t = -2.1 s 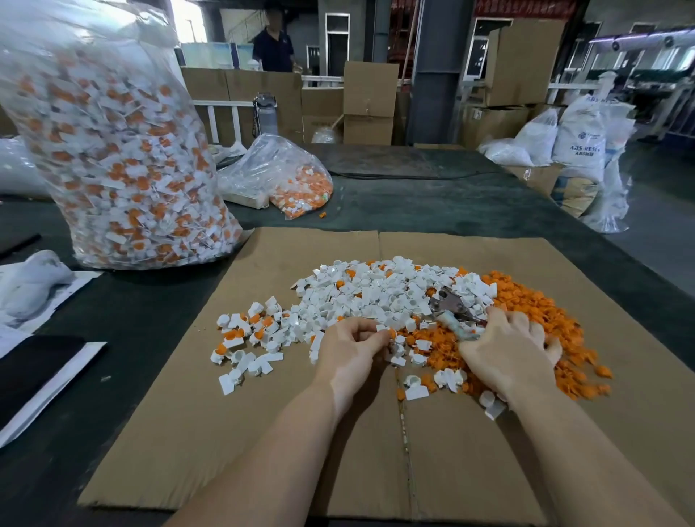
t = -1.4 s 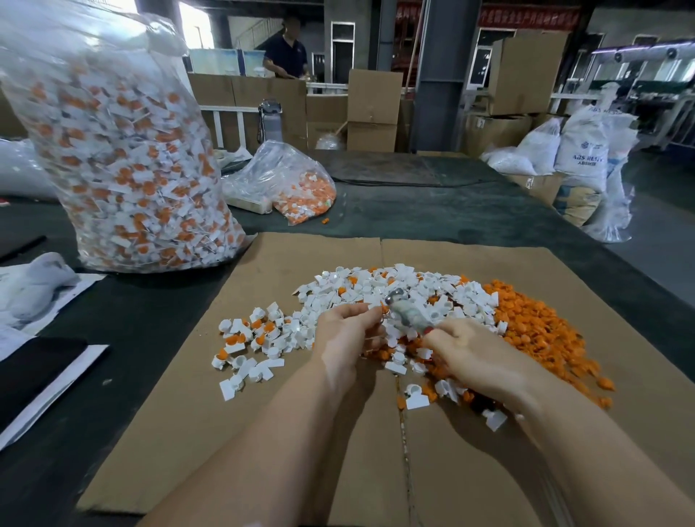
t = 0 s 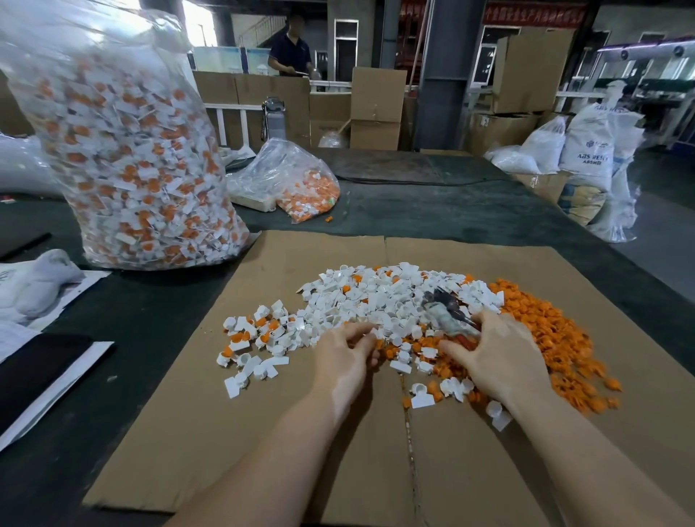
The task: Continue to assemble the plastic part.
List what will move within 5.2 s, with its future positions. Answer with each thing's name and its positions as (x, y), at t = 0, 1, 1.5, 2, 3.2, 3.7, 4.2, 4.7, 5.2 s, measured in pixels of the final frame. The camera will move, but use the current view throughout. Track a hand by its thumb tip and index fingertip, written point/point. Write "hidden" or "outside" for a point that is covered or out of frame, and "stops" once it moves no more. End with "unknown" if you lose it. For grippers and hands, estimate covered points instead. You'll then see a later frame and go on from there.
white plastic clip with orange insert: (374, 331) (390, 344) (388, 351) (306, 314) hidden hidden hidden hidden hidden
left hand: (370, 331)/(376, 321) (396, 357)/(393, 332) (398, 359)/(396, 337) (310, 311)/(312, 303) (397, 335)/(402, 335) (349, 332)/(358, 327) (335, 319)/(341, 315) (346, 315)/(351, 311) (364, 336)/(365, 329)
right hand: (435, 334)/(469, 318) (408, 351)/(402, 342) (399, 358)/(400, 358) (402, 352)/(404, 355) (401, 360)/(399, 341) (416, 346)/(412, 337) stops

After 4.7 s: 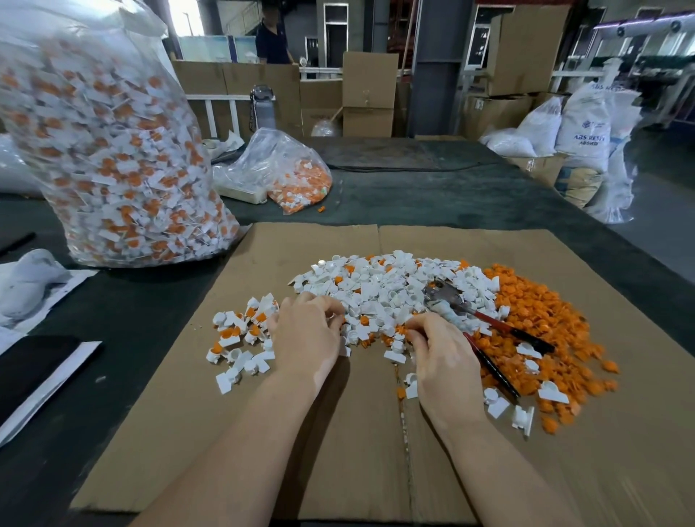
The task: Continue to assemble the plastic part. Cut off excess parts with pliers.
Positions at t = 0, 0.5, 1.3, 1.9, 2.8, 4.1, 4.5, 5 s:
red and black handled pliers: (465, 319) (465, 319) (465, 319) (465, 319) (465, 319) (464, 322) (459, 308) (414, 327)
white plastic clip: hidden (355, 333) (392, 337) (386, 334) (381, 332) (383, 324) (380, 316) (369, 299)
small orange plastic insert: (401, 328) (400, 328) (405, 328) (398, 329) (390, 336) (390, 326) (386, 319) (373, 300)
left hand: (338, 306)/(344, 301) (358, 327)/(358, 319) (397, 339)/(390, 342) (385, 330)/(385, 328) (378, 336)/(384, 325) (384, 324)/(384, 318) (383, 315)/(382, 310) (367, 301)/(367, 297)
right hand: (412, 332)/(405, 331) (412, 333)/(405, 331) (413, 333)/(410, 322) (403, 333)/(407, 337) (396, 340)/(397, 329) (469, 342)/(488, 320) (454, 311)/(481, 305) (416, 341)/(433, 363)

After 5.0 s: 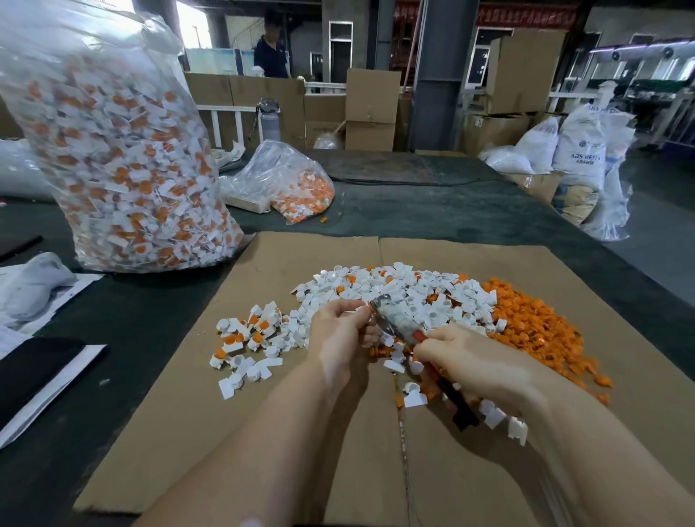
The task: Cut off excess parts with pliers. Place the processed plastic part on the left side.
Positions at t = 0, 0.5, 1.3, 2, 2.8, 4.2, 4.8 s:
red and black handled pliers: (414, 337) (417, 339) (469, 331) stops
white plastic clip: (370, 309) (369, 311) (373, 334) (390, 346) (352, 344) hidden hidden
small orange plastic insert: (374, 310) (372, 310) (381, 332) (389, 354) hidden hidden hidden
left hand: (368, 311)/(368, 307) (367, 309)/(366, 308) (375, 332)/(381, 322) (394, 359)/(395, 333) (364, 341)/(363, 323) (362, 347)/(356, 340) (371, 337)/(378, 328)
right hand: (415, 351)/(432, 372) (409, 346)/(422, 359) (451, 335)/(489, 319) (412, 347)/(403, 340) (400, 350)/(402, 355) (392, 363)/(390, 354) (396, 343)/(401, 347)

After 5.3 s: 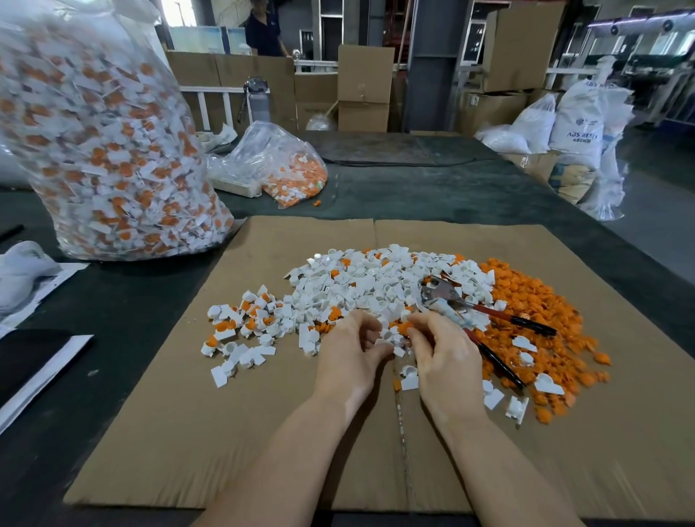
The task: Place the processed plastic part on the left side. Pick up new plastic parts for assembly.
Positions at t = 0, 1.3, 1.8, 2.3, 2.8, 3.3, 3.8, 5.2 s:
red and black handled pliers: (463, 315) (463, 315) (463, 315) (463, 315) (463, 315) (463, 317) (449, 302) (421, 332)
white plastic clip: (386, 335) (386, 337) (377, 337) (384, 337) (380, 334) (373, 329) (371, 312) (365, 302)
small orange plastic insert: (404, 327) (392, 341) (384, 338) (386, 340) (385, 338) (382, 333) (375, 314) (370, 303)
left hand: (390, 341)/(384, 330) (381, 342)/(386, 335) (370, 337)/(381, 325) (378, 333)/(381, 327) (382, 335)/(380, 329) (379, 329)/(378, 322) (374, 314)/(368, 304) (367, 308)/(358, 300)
right hand: (409, 328)/(407, 317) (394, 350)/(408, 362) (385, 345)/(380, 321) (386, 346)/(381, 328) (385, 346)/(380, 327) (464, 326)/(490, 294) (439, 304)/(459, 316) (401, 337)/(425, 335)

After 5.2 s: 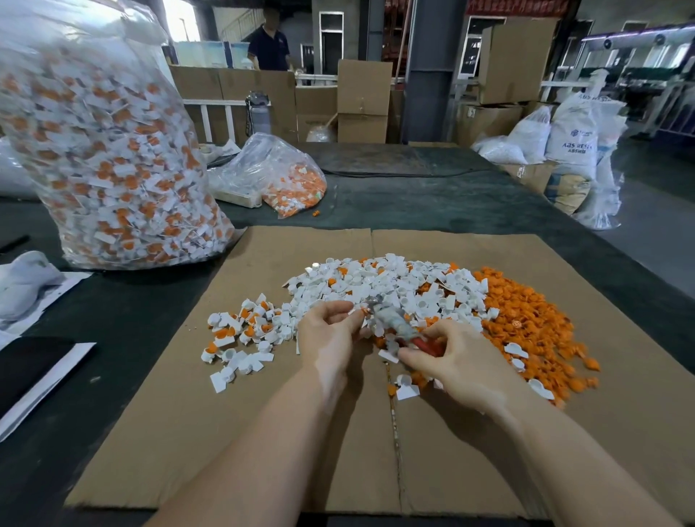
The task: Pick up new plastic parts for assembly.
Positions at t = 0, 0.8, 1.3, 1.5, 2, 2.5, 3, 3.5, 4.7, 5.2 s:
red and black handled pliers: (413, 338) (450, 320) stops
white plastic clip: (361, 310) (371, 334) (374, 337) (376, 338) (346, 337) hidden hidden hidden hidden hidden
small orange plastic insert: (365, 311) (372, 345) (377, 344) (377, 346) hidden hidden hidden hidden hidden hidden
white plastic clip: hidden hidden hidden hidden hidden hidden (438, 394) hidden (377, 340) (379, 330)
left hand: (362, 316)/(354, 307) (363, 331)/(371, 321) (386, 349)/(383, 326) (384, 350)/(384, 328) (361, 333)/(357, 321) (279, 314)/(271, 301) (469, 402)/(464, 383) (508, 428)/(495, 410) (373, 330)/(379, 341) (383, 326)/(383, 330)
right hand: (395, 344)/(418, 342) (387, 352)/(378, 340) (399, 347)/(392, 337) (394, 351)/(390, 342) (390, 350)/(390, 344) (389, 349)/(388, 345) (446, 301)/(441, 300) (444, 304)/(440, 301) (424, 337)/(420, 333) (414, 330)/(408, 325)

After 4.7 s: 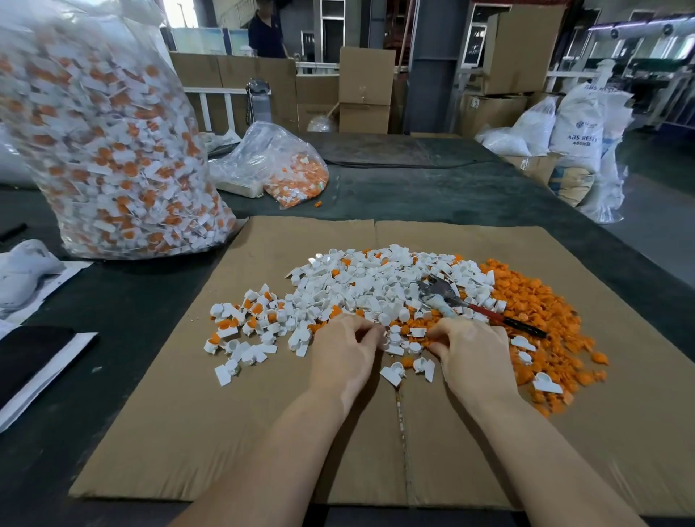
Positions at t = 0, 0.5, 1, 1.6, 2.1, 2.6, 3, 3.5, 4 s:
small orange plastic insert: hidden (415, 320) (401, 327) (398, 331) (398, 331) (400, 333) (401, 336) (395, 331) (398, 330)
left hand: (378, 321)/(384, 332) (389, 318)/(388, 321) (386, 325)/(387, 324) (387, 328)/(388, 328) (388, 326)/(397, 317) (390, 331)/(400, 320) (395, 332)/(404, 325) (385, 324)/(396, 315) (392, 327)/(397, 319)
right hand: (429, 329)/(425, 325) (419, 322)/(414, 317) (406, 333)/(411, 342) (400, 338)/(407, 342) (401, 339)/(399, 323) (404, 339)/(415, 352) (406, 345)/(420, 356) (395, 340)/(402, 338) (401, 338)/(397, 320)

